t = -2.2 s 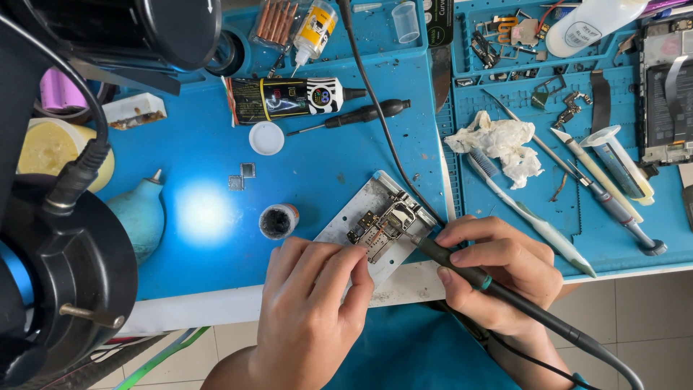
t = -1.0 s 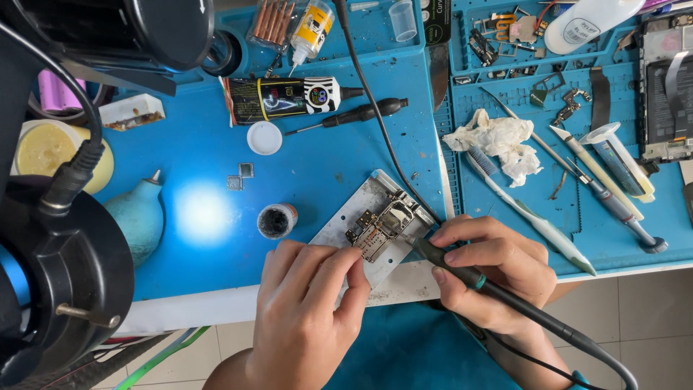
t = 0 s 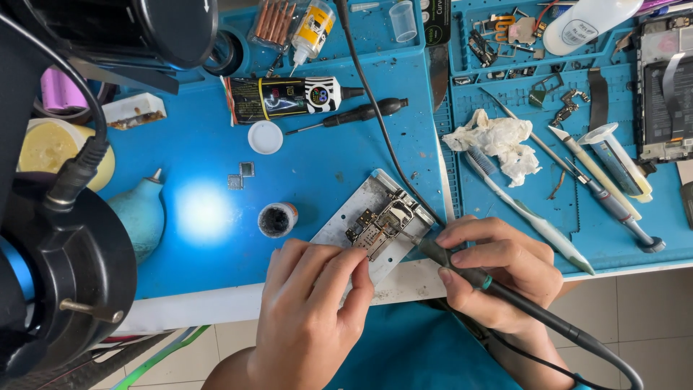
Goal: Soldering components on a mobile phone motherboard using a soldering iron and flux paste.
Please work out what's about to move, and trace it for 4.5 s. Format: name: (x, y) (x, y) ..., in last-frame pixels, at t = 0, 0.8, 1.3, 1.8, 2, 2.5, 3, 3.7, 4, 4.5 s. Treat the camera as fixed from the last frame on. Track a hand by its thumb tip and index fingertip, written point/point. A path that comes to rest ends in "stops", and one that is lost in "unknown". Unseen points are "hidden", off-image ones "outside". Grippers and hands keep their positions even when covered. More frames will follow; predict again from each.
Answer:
soldering iron with green collar: (485, 282) (489, 285) (487, 286) (481, 283) (493, 283) (503, 234) (467, 255) (454, 288) (458, 285) (491, 258)
metal PCB holder with clamped phone motherboard: (368, 231) (368, 231) (368, 231) (368, 231) (368, 231) (368, 231) (365, 243) (365, 220) (364, 215) (363, 210)
thin copper desoldering wick: (372, 239) (377, 244) (375, 244) (370, 242) (370, 243) (326, 247) (319, 282) hidden hidden hidden
left hand: (363, 262)/(363, 256) (365, 265)/(365, 261) (364, 266)/(364, 262) (360, 263)/(360, 260) (359, 264)/(360, 261) (333, 270)/(316, 262) (351, 281)/(307, 260) (327, 221)/(307, 217) (332, 219)/(310, 217) (308, 229)/(302, 222)
right hand: (440, 270)/(457, 263) (446, 274)/(460, 267) (444, 274)/(459, 266) (438, 271)/(453, 263) (450, 270)/(467, 261) (462, 247)/(454, 226) (424, 242)/(434, 250) (400, 280)/(428, 295) (406, 284)/(435, 298) (441, 253)/(463, 258)

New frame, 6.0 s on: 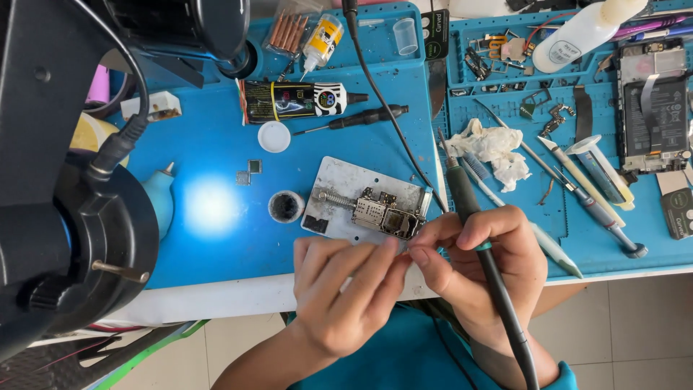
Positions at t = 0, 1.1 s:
thin copper desoldering wick: (404, 250) (397, 236)
right hand: (425, 256)/(467, 245) (425, 259)/(454, 251)

